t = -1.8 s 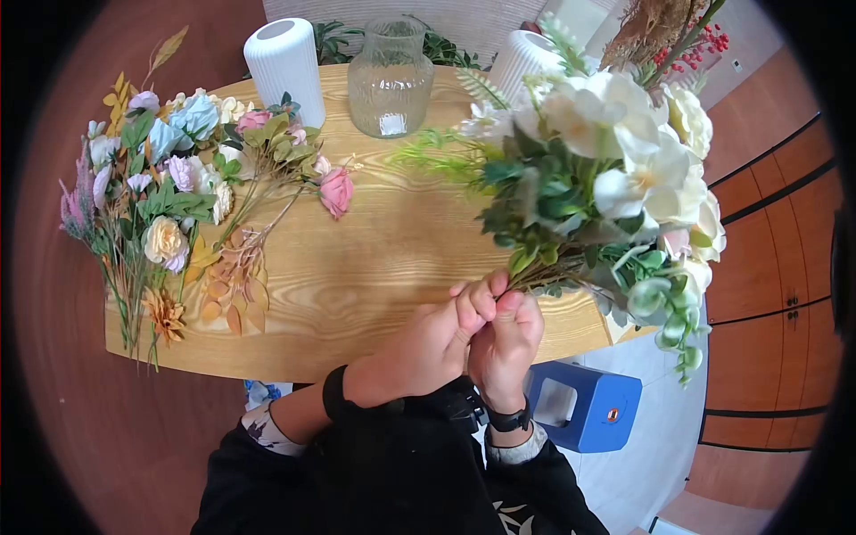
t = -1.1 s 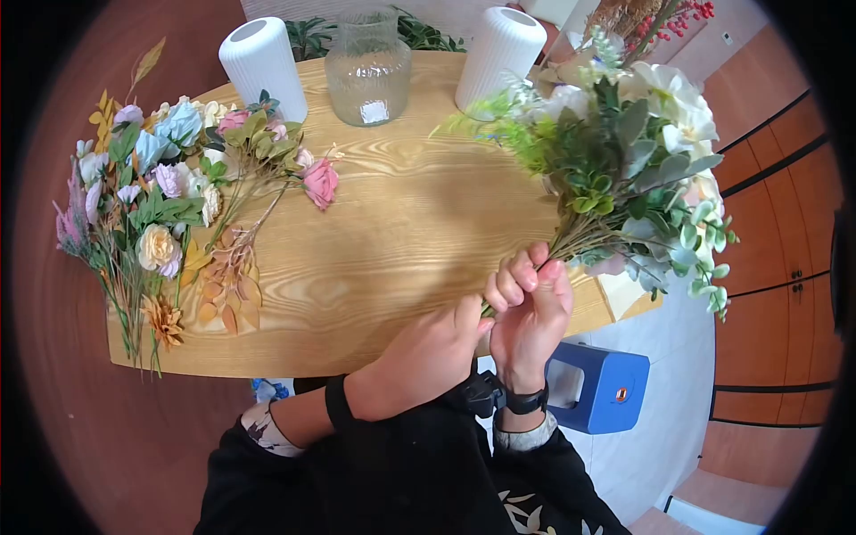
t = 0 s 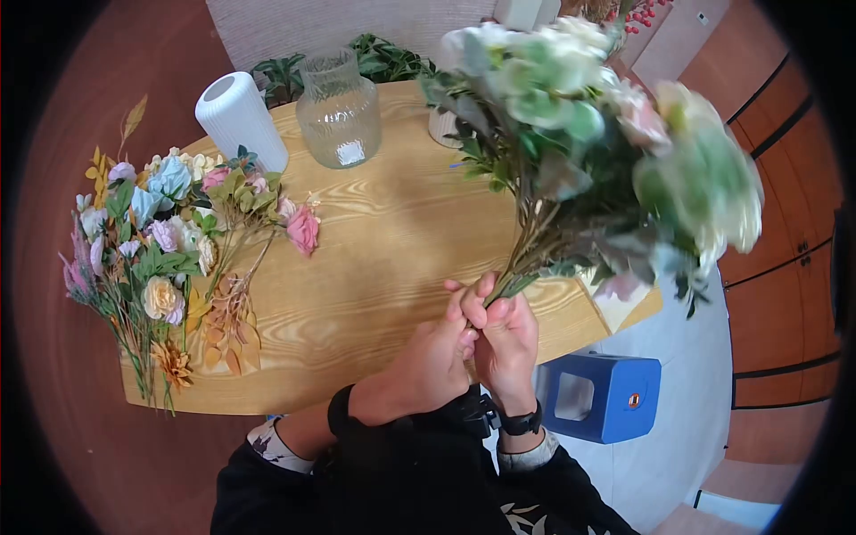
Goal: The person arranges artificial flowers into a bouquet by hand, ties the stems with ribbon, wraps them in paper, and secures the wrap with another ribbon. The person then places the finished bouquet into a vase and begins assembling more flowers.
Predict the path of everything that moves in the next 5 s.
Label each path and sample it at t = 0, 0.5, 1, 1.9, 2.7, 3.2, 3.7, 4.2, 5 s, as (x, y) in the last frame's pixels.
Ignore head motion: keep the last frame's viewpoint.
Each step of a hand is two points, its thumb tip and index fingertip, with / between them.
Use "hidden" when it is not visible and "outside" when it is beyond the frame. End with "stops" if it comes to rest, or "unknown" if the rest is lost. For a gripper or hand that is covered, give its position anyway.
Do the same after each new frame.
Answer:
white and green artificial flower bouquet: (582, 167) (532, 163) (350, 183) (320, 209) (351, 184) (361, 183) (385, 187) (357, 184) (366, 197)
left hand: (466, 336)/(478, 306) (420, 360)/(423, 348) (378, 357)/(416, 334) (401, 319)/(413, 330) (390, 326)/(400, 347) (401, 314)/(413, 322) (412, 312)/(419, 303) (401, 327)/(420, 327) (385, 319)/(400, 301)
right hand: (502, 303)/(478, 289) (471, 301)/(451, 307) (396, 347)/(391, 363) (398, 336)/(393, 308) (411, 346)/(387, 351) (410, 340)/(395, 357) (407, 334)/(399, 308) (412, 345)/(390, 361) (399, 341)/(397, 323)

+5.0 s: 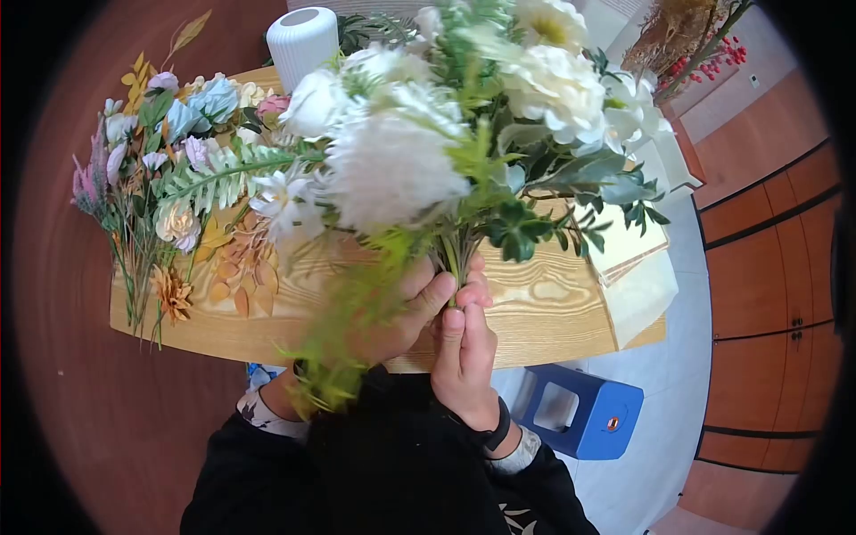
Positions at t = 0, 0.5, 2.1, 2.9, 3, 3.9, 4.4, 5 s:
white and green artificial flower bouquet: (448, 160) (457, 170) (580, 115) (563, 123) (515, 109) (437, 130) (474, 126) (466, 134)
thin blue ribbon: hidden hidden hidden (473, 290) (490, 277) (459, 275) (442, 274) (464, 285)
left hand: (439, 284)/(451, 271) (466, 286)/(488, 299) (463, 217)/(455, 218) (499, 260)/(506, 261) (470, 260)/(482, 255) (410, 267)/(423, 246) (441, 287)/(444, 252) (421, 284)/(425, 264)
right hand: (450, 309)/(448, 291) (466, 317)/(443, 318) (567, 258)/(548, 279) (538, 281)/(495, 301) (510, 288)/(465, 277) (464, 288)/(445, 281) (472, 281)/(447, 310) (458, 291)/(450, 253)

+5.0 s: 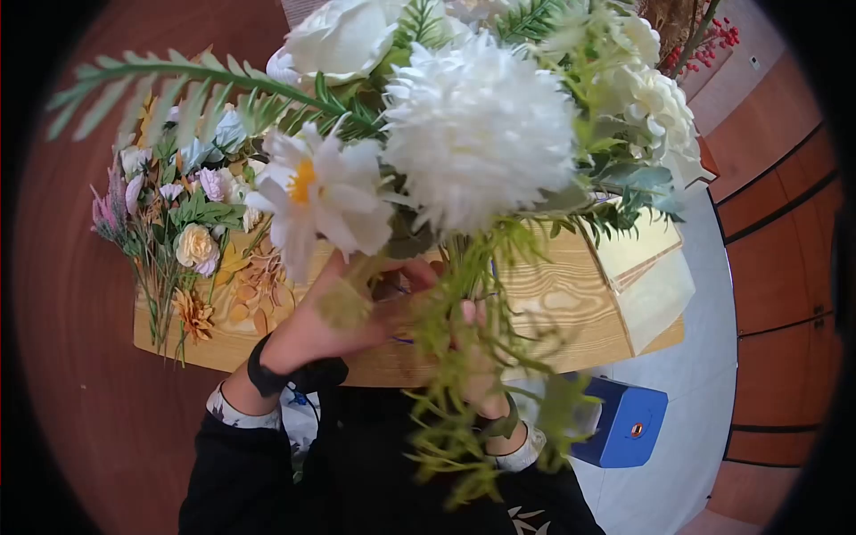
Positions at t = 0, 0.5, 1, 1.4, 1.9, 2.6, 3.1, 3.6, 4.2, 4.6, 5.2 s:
white and green artificial flower bouquet: (455, 154) (481, 153) (481, 147) (480, 156) (461, 158) (434, 185) (469, 191) (487, 193) (495, 189) (449, 204) (501, 190)
thin blue ribbon: (461, 301) (464, 302) (490, 313) (493, 325) (476, 337) (462, 308) (496, 356) (493, 353) (462, 324) (474, 407) (476, 337)
left hand: (418, 301)/(423, 282) (424, 308)/(423, 299) (399, 291)/(402, 286) (446, 299)/(454, 275) (426, 339)/(425, 326) (528, 401)/(558, 363) (457, 268)/(491, 287) (438, 307)/(459, 293) (443, 337)/(448, 336) (489, 352)/(518, 334) (410, 335)/(425, 314)
right hand: (456, 306)/(448, 270) (478, 308)/(442, 282) (483, 297)/(444, 284) (470, 314)/(440, 301) (446, 315)/(436, 306) (406, 337)/(408, 335) (464, 335)/(442, 375) (474, 339)/(444, 354) (476, 317)/(453, 332) (471, 344)/(455, 354) (485, 323)/(459, 355)

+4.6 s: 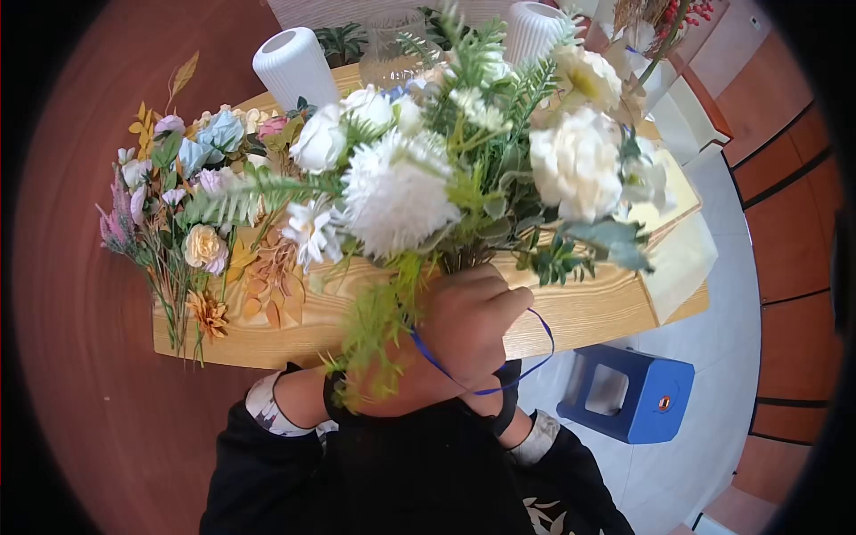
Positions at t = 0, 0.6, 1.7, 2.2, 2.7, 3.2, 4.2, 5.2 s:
white and green artificial flower bouquet: (448, 174) (500, 154) (466, 157) (450, 180) (478, 192) (463, 174) (484, 170) (465, 187)
thin blue ribbon: (488, 388) (486, 312) (458, 303) (489, 303) (552, 301) (467, 332) (484, 330) (468, 331)
left hand: (500, 327)/(529, 307) (417, 314)/(432, 291) (419, 305)/(420, 323) (474, 331)/(486, 320) (470, 375)/(497, 363) (465, 311)/(484, 303) (460, 323)/(463, 329) (406, 314)/(414, 317)
right hand: (483, 321)/(467, 331) (495, 297)/(470, 332) (475, 297)/(448, 319) (448, 302)/(434, 309) (471, 308)/(451, 319) (481, 317)/(452, 349) (482, 304)/(462, 304) (475, 319)/(442, 349)

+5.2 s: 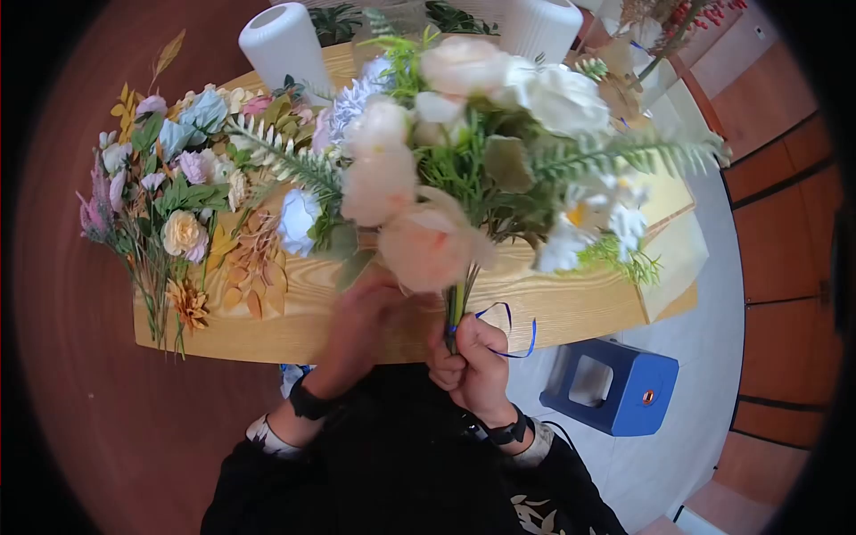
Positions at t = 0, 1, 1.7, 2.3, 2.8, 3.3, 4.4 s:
white and green artificial flower bouquet: (461, 174) (458, 185) (468, 177) (461, 168) (465, 167) (454, 175) (444, 174)
thin blue ribbon: (461, 326) (467, 330) (463, 317) (457, 297) (465, 292) (454, 297) (455, 309)
left hand: (395, 307)/(403, 310) (411, 290)/(429, 311) (459, 319)/(458, 320) (488, 364)/(506, 344) (464, 365)/(489, 356) (449, 355)/(468, 351) (392, 295)/(421, 302)
right hand: (469, 314)/(433, 345) (468, 338)/(441, 327) (460, 319)/(456, 303) (454, 319)/(452, 308) (455, 308)/(451, 301) (445, 303)/(437, 293) (456, 316)/(438, 306)

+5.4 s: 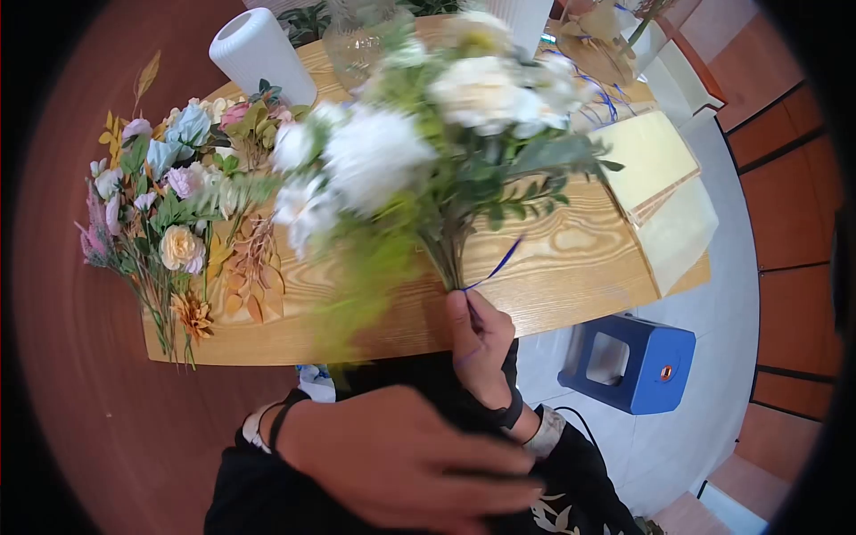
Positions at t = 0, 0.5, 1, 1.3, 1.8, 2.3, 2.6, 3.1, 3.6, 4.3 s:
white and green artificial flower bouquet: (428, 160) (378, 208) (370, 226) (453, 180) (495, 155) (474, 161) (453, 151) (453, 158) (473, 155) (437, 170)
thin blue ribbon: (468, 286) (472, 260) (466, 327) (472, 321) (486, 308) (471, 294) (450, 284) (449, 287) (469, 280) (457, 291)
left hand: (468, 516)/(511, 487) (391, 306)/(400, 290) (437, 306)/(442, 285) (438, 321)/(443, 295) (437, 339)/(447, 352) (422, 313)/(431, 330) (421, 301)/(434, 311) (397, 280)/(405, 300) (408, 255)/(416, 277) (412, 266)/(417, 288)
right hand: (451, 297)/(445, 311) (446, 322)/(437, 316) (440, 336)/(443, 331) (479, 314)/(466, 320) (519, 300)/(471, 286) (498, 283)/(461, 296) (476, 273)/(443, 284) (471, 271)/(462, 283) (533, 257)/(505, 270) (490, 263)/(479, 275)

